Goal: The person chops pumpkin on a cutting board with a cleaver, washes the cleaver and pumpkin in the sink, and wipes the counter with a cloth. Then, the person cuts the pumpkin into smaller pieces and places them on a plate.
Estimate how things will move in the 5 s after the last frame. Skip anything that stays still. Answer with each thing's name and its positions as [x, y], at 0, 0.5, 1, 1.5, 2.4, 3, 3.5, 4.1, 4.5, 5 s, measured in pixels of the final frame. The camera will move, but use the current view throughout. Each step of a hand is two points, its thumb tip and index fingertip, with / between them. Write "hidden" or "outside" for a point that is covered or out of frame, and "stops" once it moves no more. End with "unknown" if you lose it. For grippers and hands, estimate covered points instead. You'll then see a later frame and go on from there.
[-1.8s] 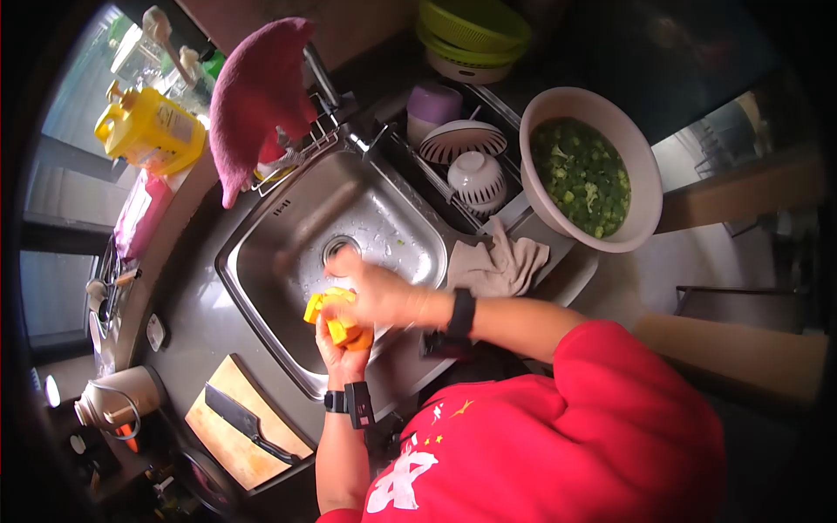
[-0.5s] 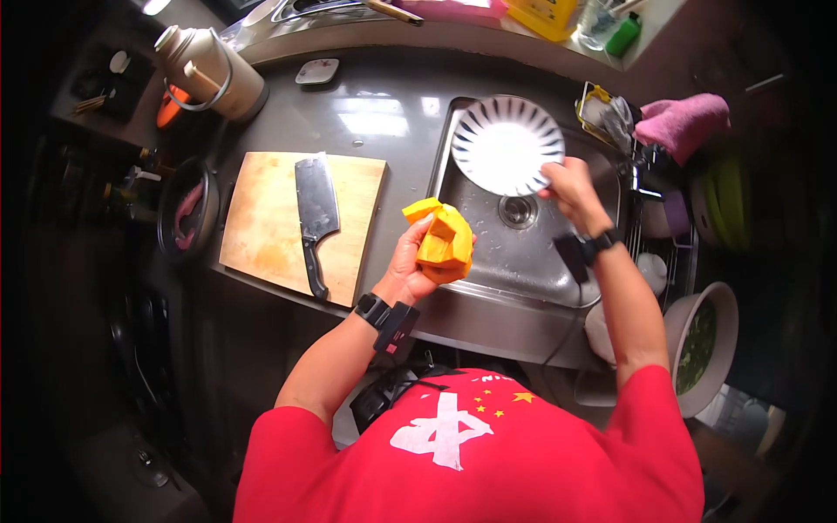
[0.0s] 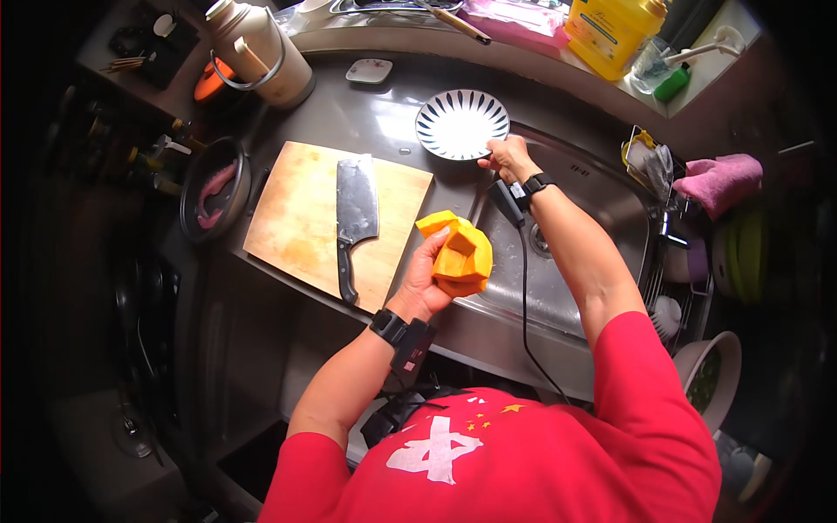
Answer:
bunch of pumpkin pieces: [458, 252] [469, 245] [520, 231] [589, 228] [555, 238] [564, 238] [592, 232] [571, 226] [554, 229] [569, 231]
left hand: [442, 225]/[463, 224] [455, 218]/[476, 219] [514, 202]/[517, 204] [600, 201]/[601, 212] [571, 220]/[565, 230] [575, 226]/[572, 240] [602, 220]/[597, 207] [551, 202]/[561, 210] [535, 210]/[546, 217] [565, 218]/[563, 213]
right hand: [486, 140]/[484, 140] [474, 135]/[483, 145] [536, 231]/[532, 224] [673, 235]/[684, 229] [578, 226]/[580, 215] [583, 220]/[582, 209] [619, 231]/[613, 224] [600, 229]/[604, 214] [578, 216]/[579, 214] [602, 223]/[596, 217]

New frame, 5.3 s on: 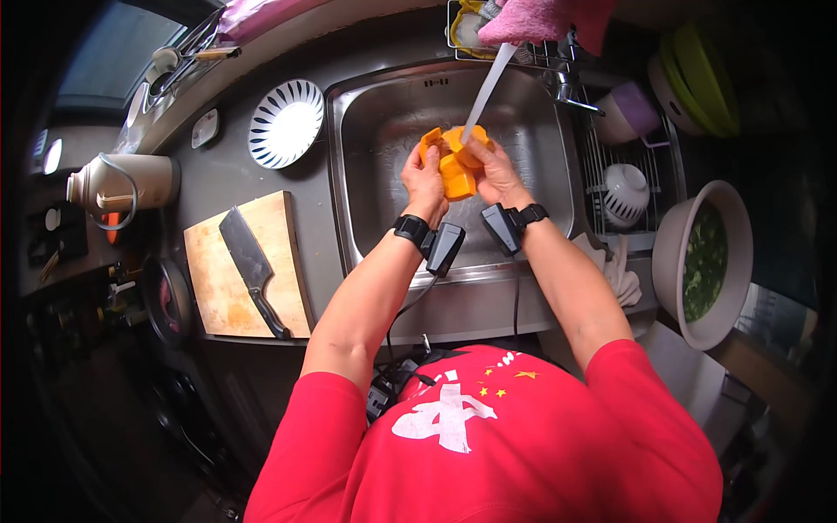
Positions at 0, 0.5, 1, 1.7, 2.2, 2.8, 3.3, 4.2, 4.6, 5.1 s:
bunch of pumpkin pieces: [455, 158] [474, 156] [461, 151] [481, 168] [362, 136] [270, 120] stops
beige cloth: [613, 271] [613, 271] [613, 271] [613, 271] [613, 271] [613, 271] [613, 271] [591, 285] [363, 294] [262, 338]
left hand: [433, 142]/[430, 134] [442, 130]/[464, 145] [448, 132]/[466, 138] [446, 160]/[434, 168] [326, 134]/[338, 139] [253, 156]/[260, 148] [295, 218]/[292, 195] [370, 261]/[370, 240] [335, 302]/[329, 277] [264, 325]/[248, 316]
right hand: [468, 135]/[467, 127] [490, 134]/[484, 130] [574, 106]/[560, 106] [511, 141]/[510, 136] [354, 109]/[356, 104] [293, 114]/[300, 119] [454, 169]/[445, 180] [589, 287]/[602, 264] [407, 243]/[409, 240] [303, 300]/[302, 295]

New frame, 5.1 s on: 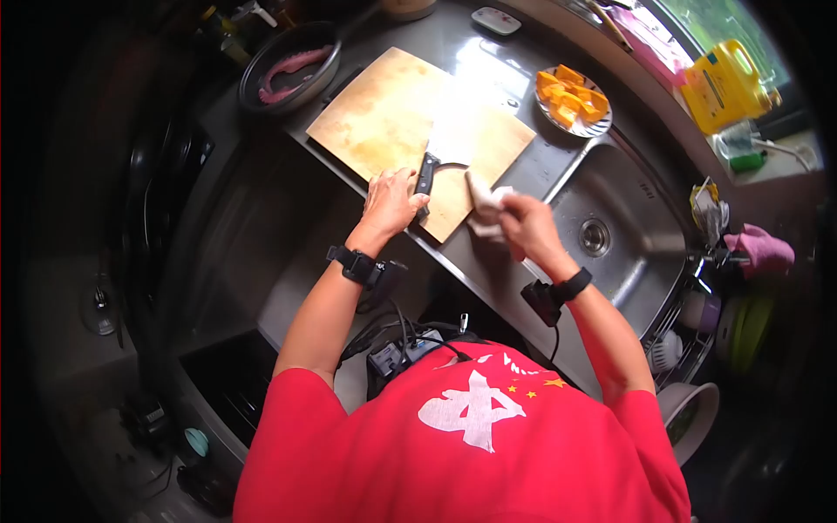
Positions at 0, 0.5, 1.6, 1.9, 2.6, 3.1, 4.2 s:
beige cloth: [488, 209] [440, 138] [519, 87] [548, 152] [603, 202] [536, 263] [546, 155]
right hand: [504, 219]/[500, 214] [452, 113]/[445, 127] [526, 95]/[523, 86] [551, 170]/[551, 171] [609, 183]/[605, 184] [547, 272]/[540, 264] [539, 161]/[553, 144]

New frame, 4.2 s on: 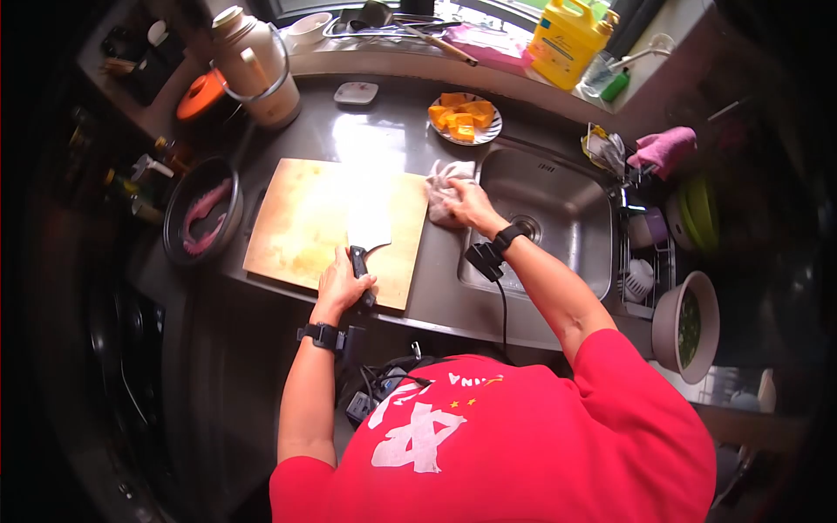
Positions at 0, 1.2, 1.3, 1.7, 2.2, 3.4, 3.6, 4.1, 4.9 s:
white plate with dark stripes: [466, 119] [459, 122] [449, 127] [416, 141] [360, 183] [385, 134] [386, 140] stops
bunch of pumpkin pieces: [462, 116] [462, 116] [445, 125] [411, 140] [350, 182] [378, 131] stops
cleaver with black handle: [368, 220] [368, 220] [367, 216] [355, 220] [267, 231] [300, 184] [325, 177] [427, 187] [498, 194]
left hand: [371, 276]/[347, 253] [373, 276]/[347, 253] [372, 272]/[346, 251] [348, 277]/[344, 266] [259, 282]/[260, 275] [281, 232]/[285, 226] [303, 227]/[305, 219] [389, 226]/[390, 222] [449, 228]/[454, 205]
right hand: [444, 199]/[448, 178] [477, 138]/[477, 144] [472, 141]/[472, 149] [449, 149]/[451, 156] [397, 178]/[403, 187] [412, 141]/[416, 148] [420, 137]/[425, 146] [530, 211]/[527, 202] [462, 189]/[458, 199]

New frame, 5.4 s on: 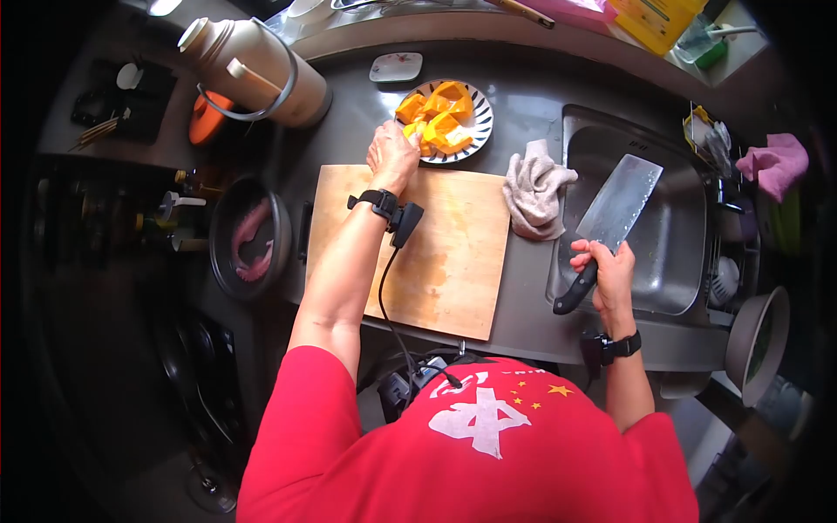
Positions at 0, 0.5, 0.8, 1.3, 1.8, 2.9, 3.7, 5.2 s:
single pumpkin chunk: [417, 135] [416, 136] [395, 176] [385, 241] [376, 265] [392, 270] [400, 266] [422, 264]
cleaver with black handle: [615, 212] [603, 202] [579, 197] [458, 254] [455, 278] [466, 282] [465, 288] [667, 394]
left hand: [416, 135]/[396, 128] [412, 138]/[402, 135] [394, 169]/[395, 156] [384, 241]/[387, 217] [377, 264]/[384, 241] [395, 266]/[409, 244] [403, 256]/[415, 244] [429, 269]/[433, 246]
right hand: [595, 238]/[597, 232] [582, 234]/[582, 225] [560, 239]/[560, 229] [481, 286]/[487, 295] [482, 304]/[494, 307] [495, 301]/[508, 310] [489, 307]/[500, 316] [657, 417]/[657, 413]

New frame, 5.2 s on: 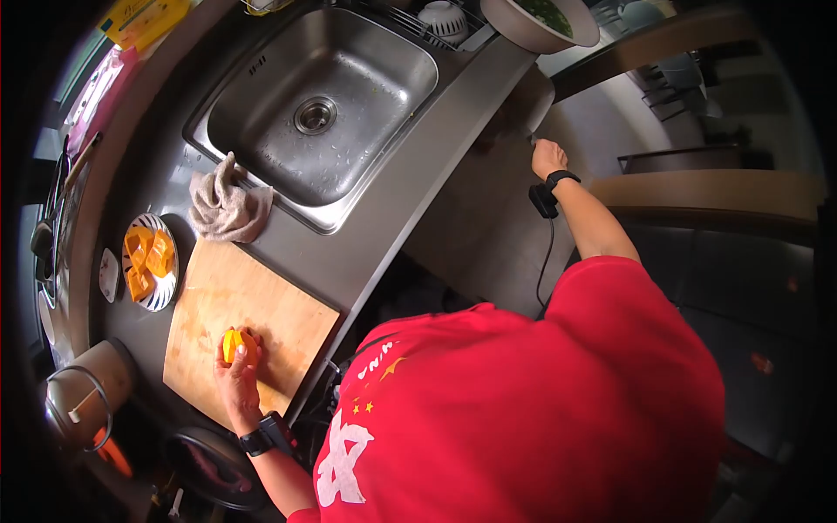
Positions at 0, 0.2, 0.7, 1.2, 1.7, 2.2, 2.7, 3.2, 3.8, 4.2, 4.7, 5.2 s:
single pumpkin chunk: [237, 345] [237, 345] [236, 341] [220, 365] [218, 389] [217, 383] [229, 383] [229, 376] [231, 370] [228, 363] [225, 374] [226, 376]
cleaver with black handle: [523, 127] [524, 138] [554, 130] [305, 358] [279, 336] [271, 326] [264, 302] [282, 326] [273, 317] [253, 302] [247, 290] [264, 293]
left hand: [242, 342]/[231, 325] [242, 342]/[232, 324] [229, 345]/[225, 320] [192, 379]/[195, 339] [197, 404]/[192, 367] [201, 396]/[195, 366] [208, 397]/[210, 365] [210, 389]/[210, 360] [213, 381]/[218, 350] [204, 380]/[208, 351] [228, 379]/[208, 348] [232, 379]/[210, 349]
right hand: [542, 148]/[539, 146] [548, 161]/[546, 153] [552, 159]/[560, 164] [335, 296]/[289, 310] [302, 276]/[257, 292] [292, 269]/[250, 280] [291, 246]/[250, 262] [301, 260]/[259, 283] [301, 269]/[265, 281] [304, 305]/[307, 301] [292, 281]/[282, 275] [302, 292]/[329, 277]

